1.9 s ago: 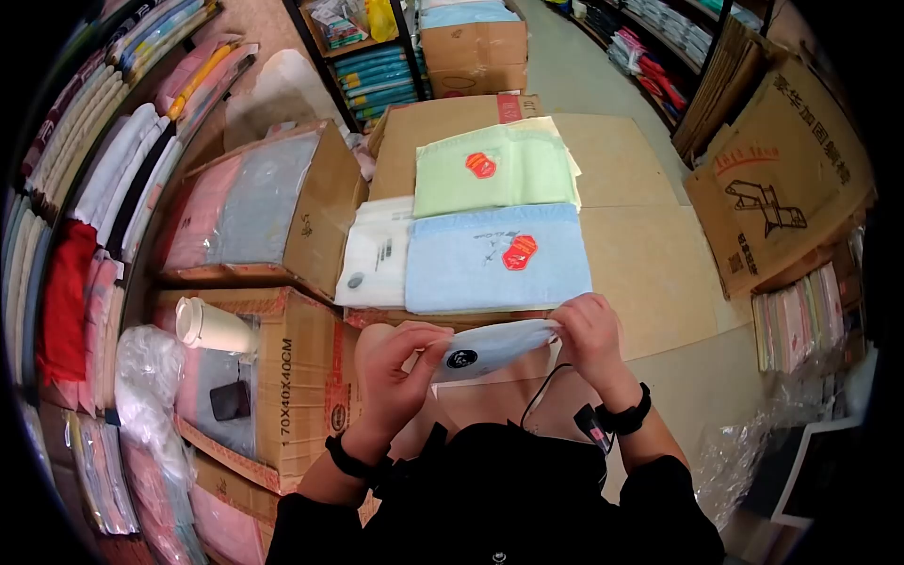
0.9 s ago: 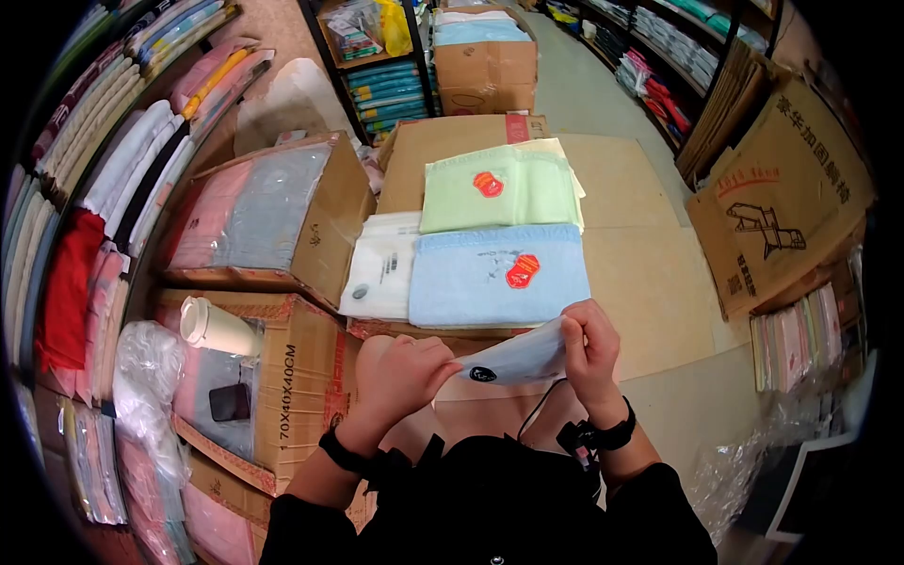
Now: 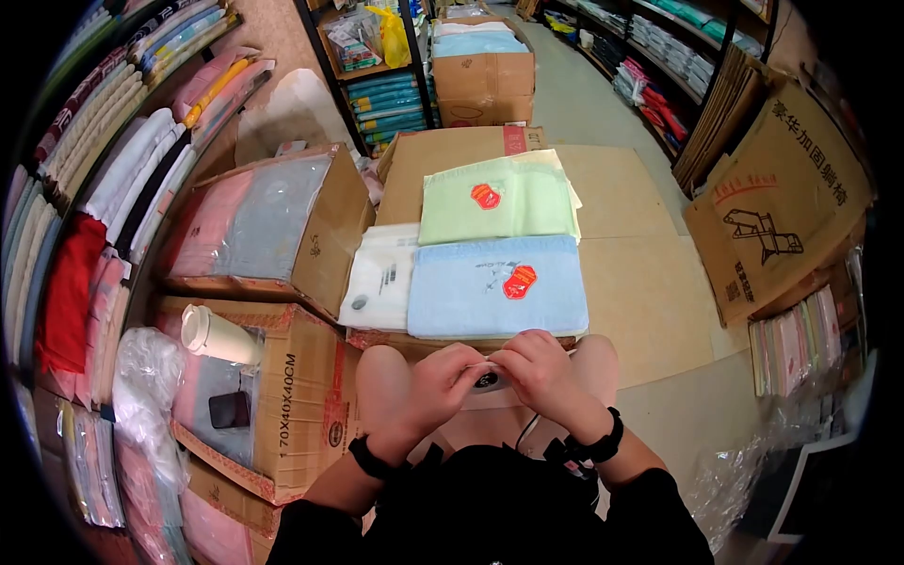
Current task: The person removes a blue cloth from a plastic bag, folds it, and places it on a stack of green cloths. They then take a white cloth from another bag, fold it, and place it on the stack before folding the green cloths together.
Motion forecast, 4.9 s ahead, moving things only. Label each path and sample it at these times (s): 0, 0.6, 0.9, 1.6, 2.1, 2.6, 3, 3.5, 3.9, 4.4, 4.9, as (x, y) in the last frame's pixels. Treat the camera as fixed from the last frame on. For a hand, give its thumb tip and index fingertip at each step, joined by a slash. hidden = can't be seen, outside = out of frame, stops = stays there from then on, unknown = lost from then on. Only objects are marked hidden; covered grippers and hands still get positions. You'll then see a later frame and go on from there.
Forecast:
blue towel packaged in a frosted bag: (490, 379) (503, 370) (514, 388) (509, 362) (490, 356) (490, 313) (501, 335) (282, 100) hidden hidden hidden
light blue towel with a red tag: (497, 287) (497, 287) (497, 287) (497, 287) (497, 287) (497, 287) (497, 287) (497, 287) (497, 287) (488, 287) (515, 268)
left hand: (484, 364)/(484, 362) (460, 368)/(458, 359) (513, 374)/(503, 373) (486, 392)/(480, 354) (457, 355)/(462, 342) (475, 365)/(482, 353) (485, 366)/(494, 360) (305, 157)/(318, 153) (417, 308)/(416, 312) (422, 316)/(409, 323) (488, 321)/(487, 315)
right hand: (497, 367)/(497, 357) (540, 343)/(547, 344) (516, 363)/(527, 361) (577, 304)/(563, 318) (557, 313)/(544, 308) (517, 342)/(518, 317) (535, 338)/(538, 326) (554, 339)/(554, 332) (559, 335)/(557, 331) (549, 356)/(547, 349) (484, 315)/(497, 273)

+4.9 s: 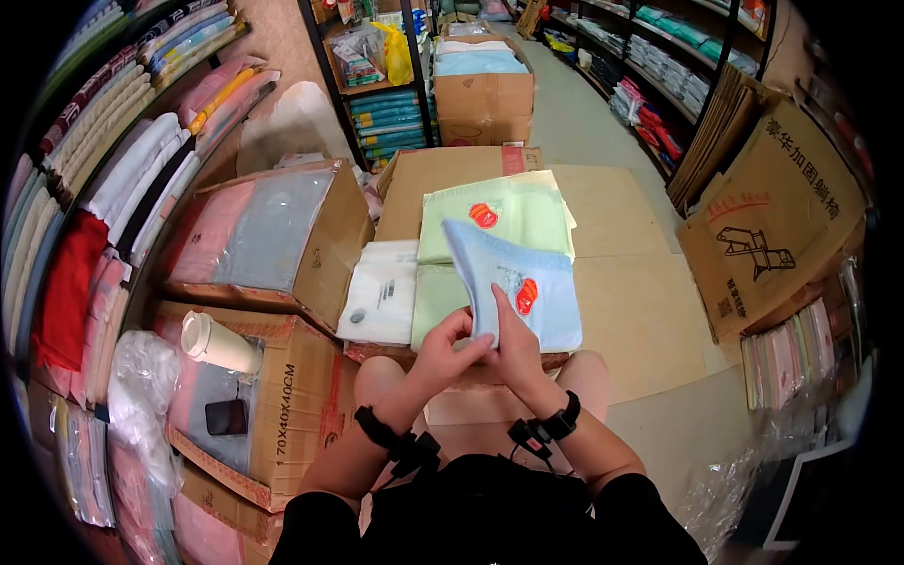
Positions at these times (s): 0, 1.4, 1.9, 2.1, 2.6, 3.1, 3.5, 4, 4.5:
light blue towel with a red tag: (514, 287) (492, 303) (466, 303) (468, 299) (480, 290) (487, 295) stops
left hand: (485, 336)/(485, 331) (422, 327)/(412, 326) (426, 322)/(421, 317) (438, 323)/(430, 311) (471, 323)/(465, 304) (489, 355)/(495, 315) (488, 344)/(485, 309) (470, 298)/(445, 281) (493, 332)/(489, 308)
right hand: (481, 330)/(495, 291) (565, 309)/(562, 309) (503, 340)/(494, 312) (505, 330)/(498, 303) (492, 339)/(485, 317) (517, 328)/(512, 319) (533, 318)/(535, 310) (501, 324)/(513, 320) (493, 275)/(510, 261)

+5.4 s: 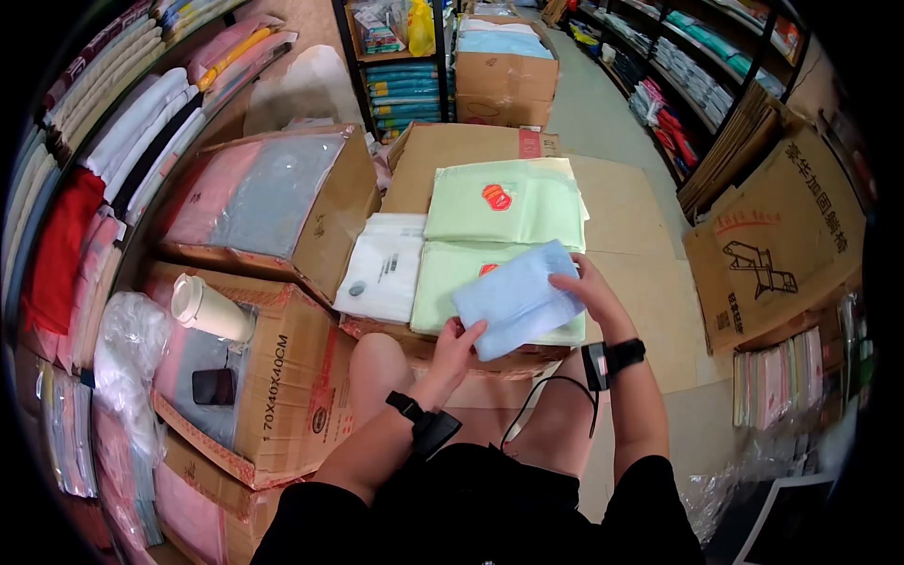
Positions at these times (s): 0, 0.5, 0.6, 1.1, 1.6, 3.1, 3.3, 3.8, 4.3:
frosted plastic bag with a black logo: (380, 273) (380, 273) (380, 273) (380, 273) (380, 273) (385, 268) (382, 262) (421, 303) (436, 314)
left hand: (479, 318)/(472, 309) (477, 277)/(474, 273) (475, 281)/(467, 279) (471, 286)/(456, 274) (371, 304)/(370, 302) (376, 285)/(369, 283) (376, 258)/(370, 260) (469, 295)/(455, 305) (466, 312)/(441, 333)
right hand: (552, 274)/(559, 256) (545, 293)/(550, 290) (538, 297)/(546, 292) (509, 294)/(522, 256) (480, 315)/(487, 284) (481, 314)/(488, 284) (482, 312)/(491, 284) (457, 316)/(461, 318) (466, 313)/(471, 317)

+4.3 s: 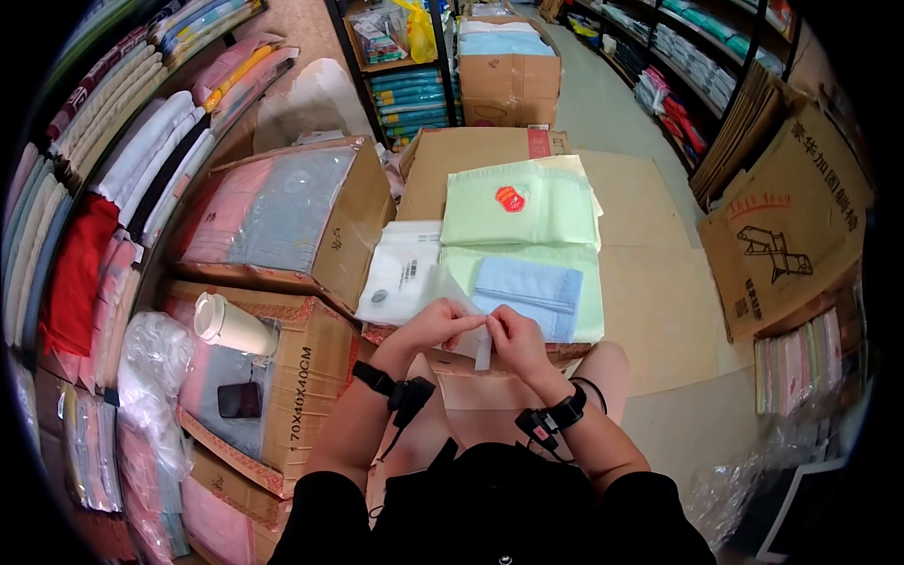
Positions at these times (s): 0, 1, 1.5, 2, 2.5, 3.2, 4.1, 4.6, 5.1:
frosted plastic bag with a black logo: (456, 319) (432, 288) (463, 299) (487, 342) (466, 331) (458, 303) (450, 301) (435, 292) (427, 292)
left hand: (485, 315)/(462, 337) (460, 291)/(453, 287) (507, 364)/(510, 359) (522, 396)/(525, 393) (443, 344)/(446, 332) (445, 331)/(448, 318) (435, 328)/(438, 320) (420, 306)/(419, 301) (414, 315)/(411, 312)
right hand: (486, 317)/(491, 320) (479, 332)/(483, 323) (473, 353)/(468, 329) (474, 347)/(468, 311) (459, 372)/(455, 360) (485, 316)/(487, 294) (493, 318)/(490, 297) (526, 289)/(531, 262) (515, 298)/(511, 288)

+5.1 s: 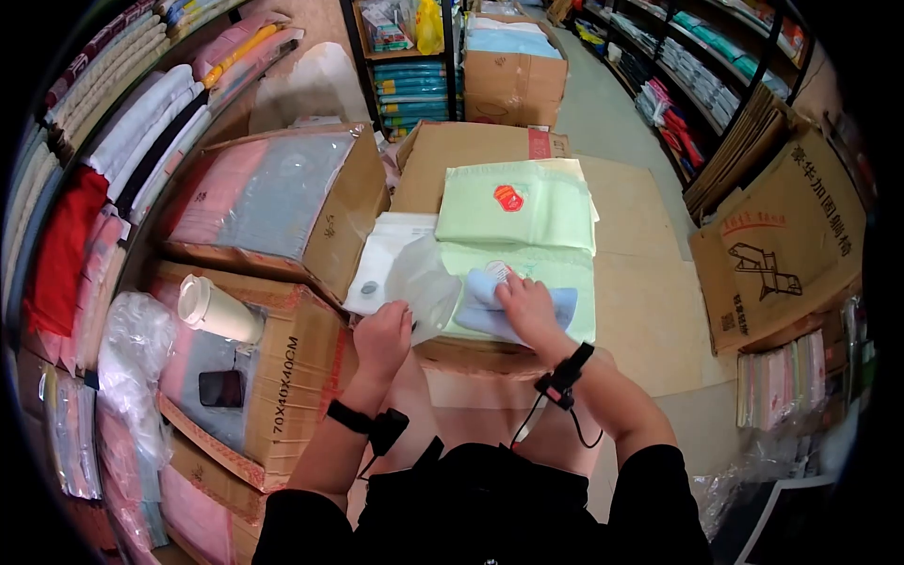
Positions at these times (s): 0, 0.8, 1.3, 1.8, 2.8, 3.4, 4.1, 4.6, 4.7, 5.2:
light blue towel with a red tag: (513, 307) (526, 300) (570, 326) (528, 312) (538, 312) (534, 341) (526, 330) (521, 348) stops
frosted plastic bag with a black logo: (421, 287) (420, 284) (463, 274) (423, 319) (469, 301) (437, 273) (432, 277) (456, 260) (459, 260) (449, 293)
left hand: (408, 310)/(405, 306) (410, 304)/(406, 303) (460, 283)/(452, 285) (490, 287)/(480, 293) (483, 283)/(481, 267) (491, 310)/(502, 292) (488, 337)/(485, 336) (467, 316)/(458, 313) (467, 316)/(460, 314) (500, 368)/(497, 365)
right hand: (510, 298)/(506, 288) (531, 310)/(527, 282) (582, 321)/(557, 295) (543, 303)/(518, 296) (548, 325)/(544, 285) (526, 351)/(527, 313) (517, 336)/(521, 285) (525, 343)/(526, 302) (527, 344)/(527, 304) (534, 335)/(536, 307)

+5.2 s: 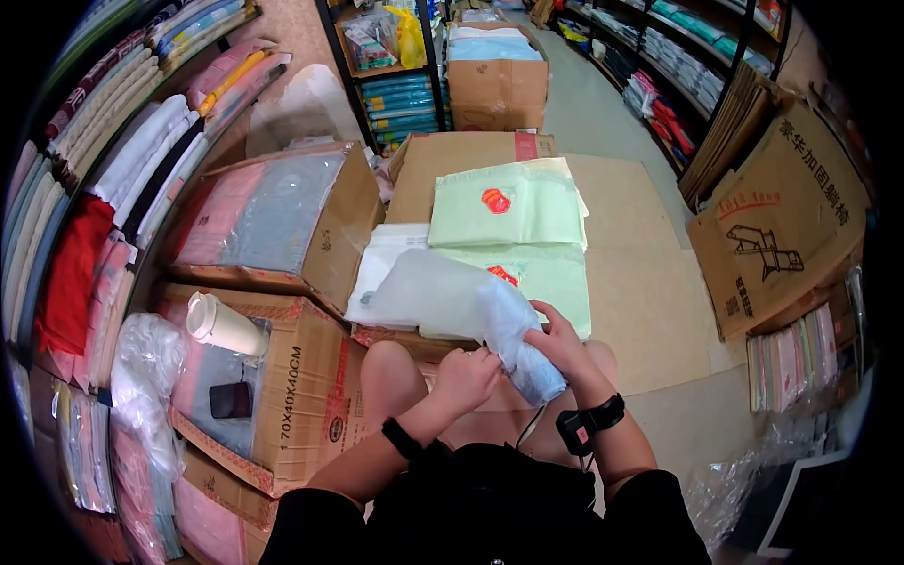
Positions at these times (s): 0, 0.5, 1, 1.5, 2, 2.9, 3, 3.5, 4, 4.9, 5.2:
light blue towel with a red tag: (518, 342) (514, 324) (508, 319) (509, 322) (506, 320) (481, 313) (475, 311) (473, 317) (476, 310) (488, 294) (502, 285)
frosted plastic bag with a black logo: (439, 295) (486, 286) (485, 280) (486, 281) (482, 283) (453, 295) (445, 294) (446, 289) (451, 292) (486, 289) (501, 273)
left hand: (494, 365)/(490, 362) (500, 367)/(496, 363) (501, 340)/(490, 324) (502, 331)/(493, 318) (486, 318)/(484, 313) (464, 339)/(456, 339) (461, 346)/(453, 346) (475, 325)/(478, 312) (479, 303)/(476, 299) (512, 345)/(507, 332) (489, 344)/(475, 331)
right hand: (524, 330)/(526, 303) (519, 319)/(536, 282) (519, 330)/(525, 275) (528, 331)/(533, 298) (520, 352)/(533, 330) (488, 352)/(478, 331) (485, 356)/(472, 337) (500, 342)/(495, 347) (499, 337)/(510, 319) (513, 332)/(516, 319) (539, 314)/(536, 304)

